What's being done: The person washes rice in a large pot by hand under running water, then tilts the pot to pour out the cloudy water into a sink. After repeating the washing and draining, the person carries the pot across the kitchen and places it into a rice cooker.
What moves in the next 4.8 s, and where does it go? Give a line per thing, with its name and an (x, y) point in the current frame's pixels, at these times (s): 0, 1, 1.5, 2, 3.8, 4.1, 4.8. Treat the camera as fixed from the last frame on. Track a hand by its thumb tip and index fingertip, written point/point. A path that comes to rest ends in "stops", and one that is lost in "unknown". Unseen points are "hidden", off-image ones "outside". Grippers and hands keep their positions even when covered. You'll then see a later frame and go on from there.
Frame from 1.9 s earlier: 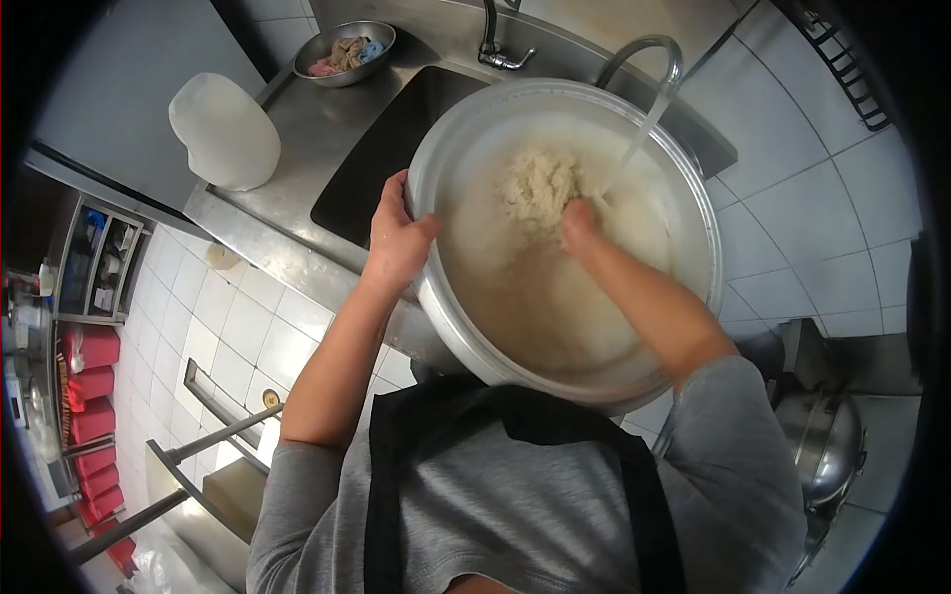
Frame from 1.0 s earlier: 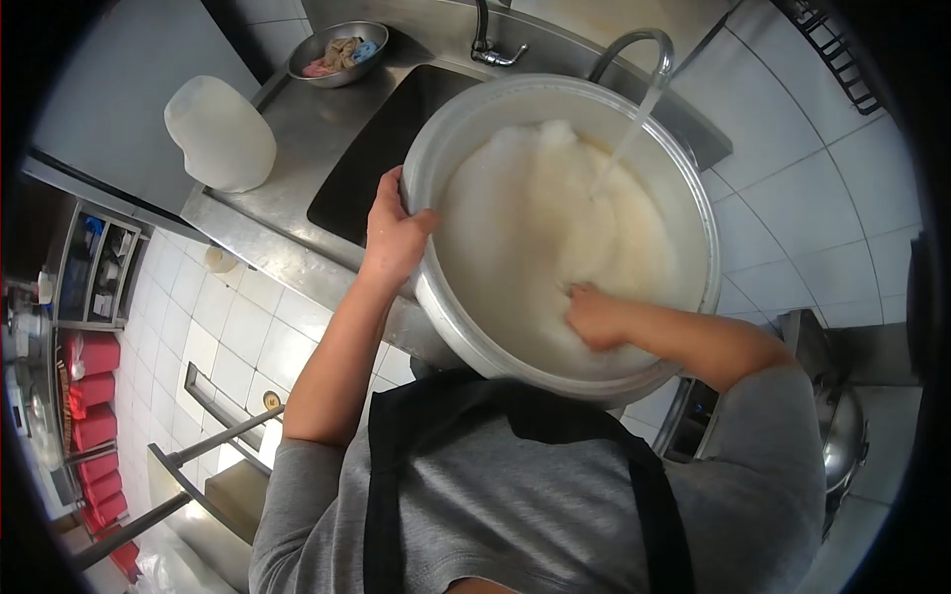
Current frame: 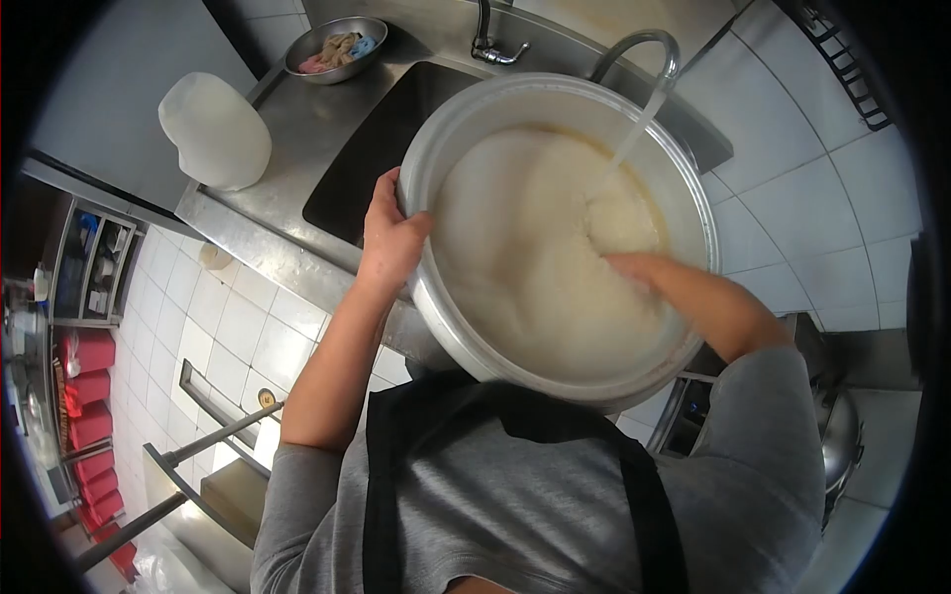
large metal rice pot: (557, 241) (531, 238) (496, 248) (486, 235) hidden (537, 288) (543, 225)
left hand: (427, 213)/(411, 171) (433, 223)/(391, 182) (438, 257)/(399, 219) (449, 243)/(406, 213) unknown
right hand: (568, 280)/(560, 301) (526, 193)/(507, 174) (511, 310)/(477, 281) (507, 302)/(478, 272) unknown

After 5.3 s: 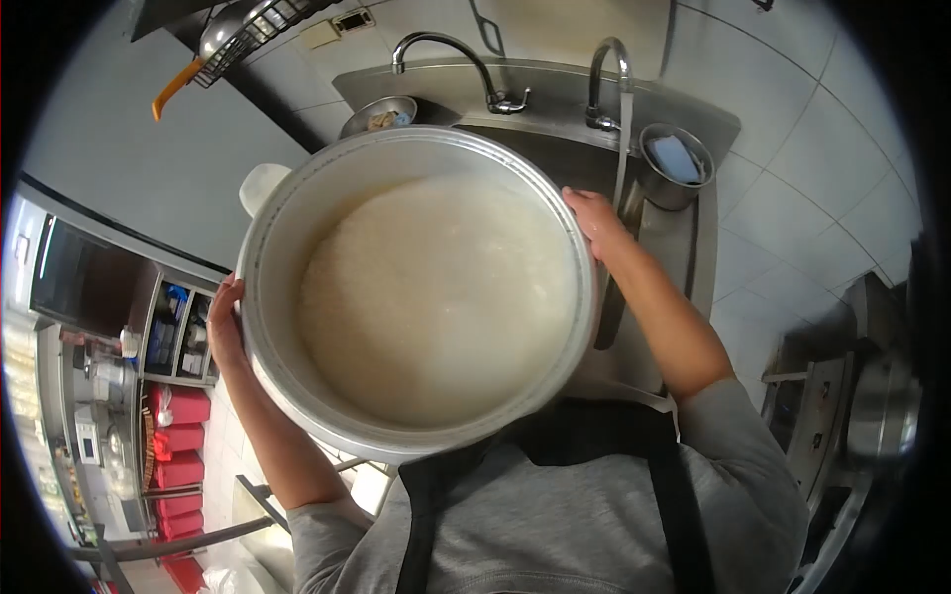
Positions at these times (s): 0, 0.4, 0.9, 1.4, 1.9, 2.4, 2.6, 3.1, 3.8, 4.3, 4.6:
large metal rice pot: (418, 293) (355, 304) (353, 298) stops
left hand: (235, 285)/(247, 272) (179, 297)/(188, 286) (175, 281)/(182, 274) (175, 273)/(184, 266) (175, 268)/(186, 263) (180, 259)/(187, 255) (179, 258)/(187, 253) (180, 254)/(187, 249) (182, 245)/(189, 241) (184, 240)/(191, 234) (184, 239)/(190, 233)
right hand: (561, 187)/(553, 199) (489, 194)/(483, 207) (489, 203)/(482, 211) (488, 203)/(480, 212) (488, 206)/(478, 216) (491, 206)/(478, 215) (492, 201)/(479, 219) (495, 205)/(480, 218) (499, 210)/(482, 218) (502, 211)/(487, 219) (502, 209)/(490, 221)

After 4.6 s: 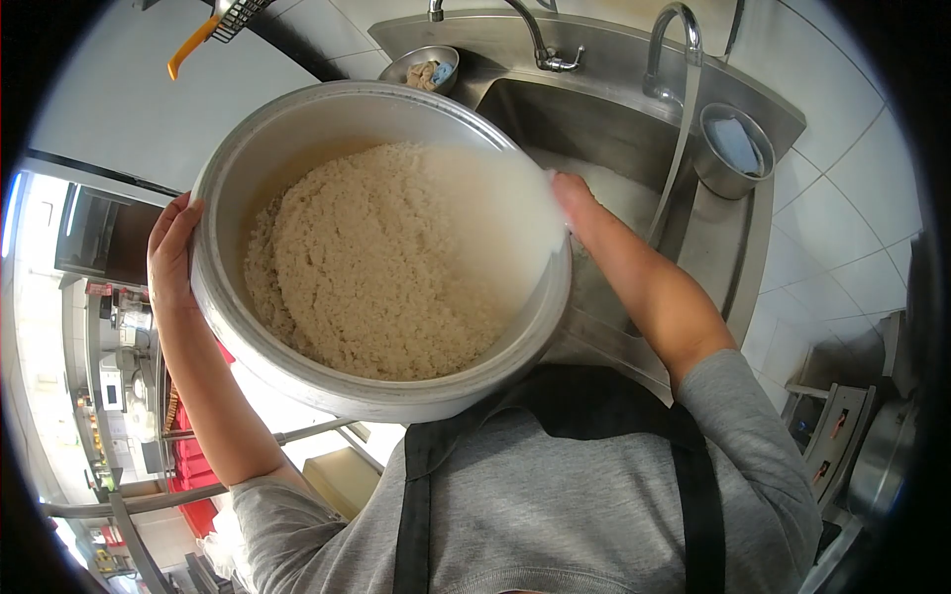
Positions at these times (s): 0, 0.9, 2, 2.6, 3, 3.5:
left hand: (193, 200)/(202, 192) (192, 197)/(201, 188) (192, 191)/(201, 179) (193, 186)/(203, 175) stops

